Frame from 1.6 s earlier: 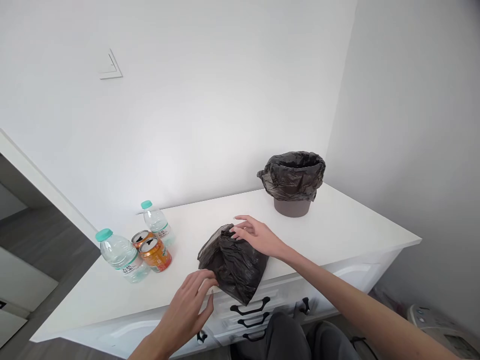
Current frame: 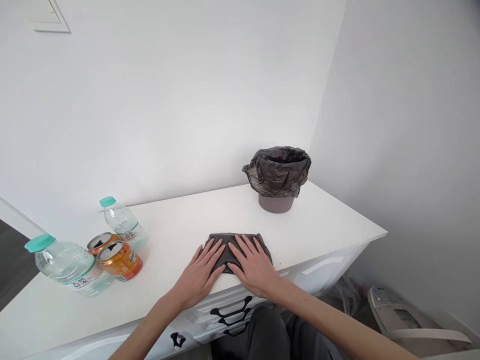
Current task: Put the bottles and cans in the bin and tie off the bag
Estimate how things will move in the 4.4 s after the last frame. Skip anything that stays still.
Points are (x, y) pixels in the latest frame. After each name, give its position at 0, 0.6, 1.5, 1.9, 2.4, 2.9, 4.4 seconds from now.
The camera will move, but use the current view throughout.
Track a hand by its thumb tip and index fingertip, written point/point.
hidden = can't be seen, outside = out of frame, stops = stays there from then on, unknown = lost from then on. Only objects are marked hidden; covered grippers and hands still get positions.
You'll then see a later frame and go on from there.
folded black trash bag: (236, 251) (241, 249) (309, 224) stops
mauve plastic bin: (277, 188) (277, 188) (277, 188) (277, 188) (277, 188) (277, 188) (229, 219)
translucent black bin liner: (277, 171) (277, 171) (277, 171) (277, 171) (277, 171) (277, 171) (223, 205)
left hand: (221, 269)/(227, 246) (208, 254)/(204, 234) (213, 253)/(207, 239) (212, 254)/(208, 242) (211, 256)/(207, 242) (209, 256)/(207, 241) (83, 267)/(89, 257)
right hand: (231, 265)/(229, 244) (230, 295)/(226, 264) (286, 227)/(291, 214) (256, 243)/(253, 228) (247, 247)/(246, 231) (247, 247)/(246, 231) (262, 209)/(265, 207)

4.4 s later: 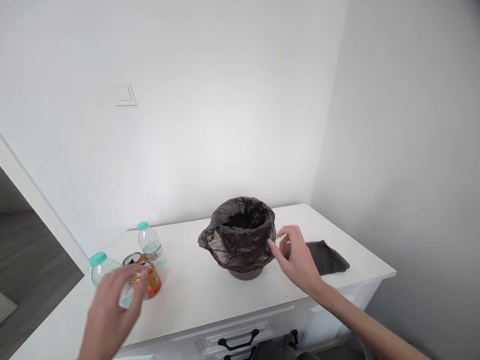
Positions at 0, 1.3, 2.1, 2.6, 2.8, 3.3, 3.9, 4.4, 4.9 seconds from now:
clear bottle with teal cap: (151, 247) (236, 214) (249, 215) stops
clear bottle with teal cap: (107, 274) (107, 274) (107, 274) (112, 284) (140, 262) (231, 190) (255, 215) stops
orange soda can: (134, 263) (134, 263) (134, 263) (134, 263) (134, 263) (134, 263) (173, 241) (179, 208) (241, 214)
left hand: (146, 278)/(146, 271) (243, 203)/(242, 200) (195, 244)/(191, 217) (112, 253)/(112, 244) unknown
right hand: (272, 242)/(274, 240) (269, 262)/(273, 276) (267, 264)/(272, 278) (267, 264)/(272, 279) (267, 265)/(272, 279) (268, 263)/(273, 277) stops

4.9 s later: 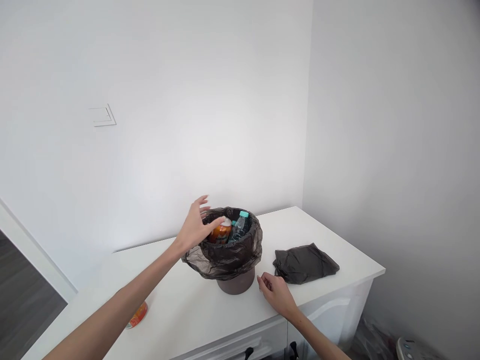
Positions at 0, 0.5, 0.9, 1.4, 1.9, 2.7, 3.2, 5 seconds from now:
translucent black bin liner: (226, 250) (226, 250) (226, 250) (226, 250) (225, 251) (229, 259) (222, 236) (231, 214)
orange soda can: (221, 231) (214, 238) (214, 238) (214, 238) (214, 238) (214, 238) (214, 238) hidden
orange soda can: (137, 315) (132, 311) (140, 239) (223, 231) (219, 242) (219, 242) (219, 242) hidden
left hand: (221, 215)/(207, 197) (138, 297)/(133, 282) (145, 245)/(129, 226) (227, 228)/(225, 209) (203, 231)/(197, 231) (198, 238)/(187, 236) (185, 209)/(177, 209) unknown
right hand: (258, 277)/(265, 291) (258, 280)/(266, 294) (257, 280)/(265, 294) (257, 278)/(265, 291) (267, 238)/(255, 249) (256, 221)/(260, 220) (251, 198)/(257, 198) (263, 167)/(267, 161)

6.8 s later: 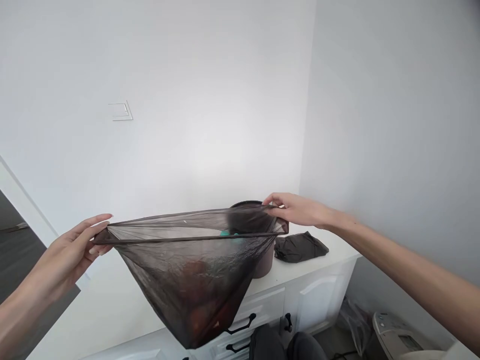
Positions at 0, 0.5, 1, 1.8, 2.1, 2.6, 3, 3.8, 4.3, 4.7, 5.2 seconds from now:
translucent black bin liner: (197, 270) (193, 270) (195, 281) (189, 291) (204, 287) (218, 295) (219, 297) (205, 303) (207, 296) (199, 290) (198, 287)
left hand: (117, 226)/(115, 217) (119, 242)/(118, 231) (135, 233)/(135, 226) (199, 259)/(199, 246) (163, 234)/(179, 232) (181, 233)/(172, 236) (178, 228)/(167, 233) (166, 232)/(146, 237) (135, 242)/(114, 257) (131, 228)/(134, 251) (181, 241)/(180, 238)
right hand: (264, 216)/(265, 211) (265, 222)/(261, 229) (257, 216)/(252, 230) (183, 233)/(186, 241) (247, 219)/(245, 225) (275, 232)/(275, 237) (287, 263)/(285, 269) (246, 301)/(238, 284) (264, 234)/(243, 239) (248, 207)/(235, 224) (209, 212)/(201, 231)

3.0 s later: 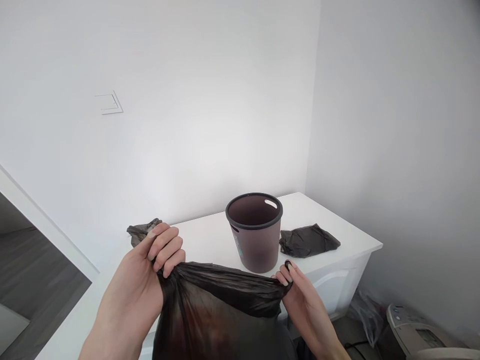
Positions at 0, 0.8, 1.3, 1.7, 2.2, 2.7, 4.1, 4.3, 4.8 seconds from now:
translucent black bin liner: (214, 312) (197, 321) (195, 320) (183, 313) (189, 302) (192, 288) (191, 305) (195, 306) (206, 297)
left hand: (165, 232)/(150, 240) (145, 241)/(114, 251) (109, 254)/(78, 275) (103, 237)/(107, 265) (170, 246)/(171, 241) (192, 232)/(190, 224) (188, 255)/(153, 236) (196, 262)/(163, 243) (199, 253)/(195, 266)
right hand: (294, 266)/(292, 272) (248, 310)/(239, 288) (266, 237)/(241, 243) (244, 206)/(230, 226) (198, 214)/(191, 235) (189, 239)/(181, 235) (177, 227)/(174, 251) (173, 230)/(173, 253) (180, 229)/(197, 255)

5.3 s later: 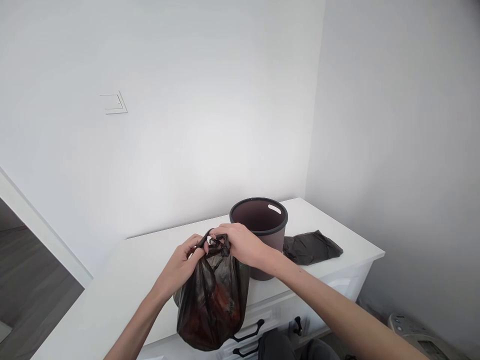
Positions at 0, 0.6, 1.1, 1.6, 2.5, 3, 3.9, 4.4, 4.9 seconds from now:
translucent black bin liner: (212, 295) (211, 287) (209, 295) (204, 298) (276, 228) (298, 206) (294, 216) stops
left hand: (207, 246)/(208, 256) (209, 230)/(212, 229) (195, 240)/(198, 245) (197, 247)/(192, 255) (218, 258)/(219, 269) (227, 263)/(227, 275) (226, 265)/(225, 277) (228, 271)/(226, 280) (228, 271)/(226, 280)
right hand: (226, 242)/(211, 249) (227, 250)/(200, 230) (238, 260)/(229, 243) (243, 276)/(240, 258) unknown

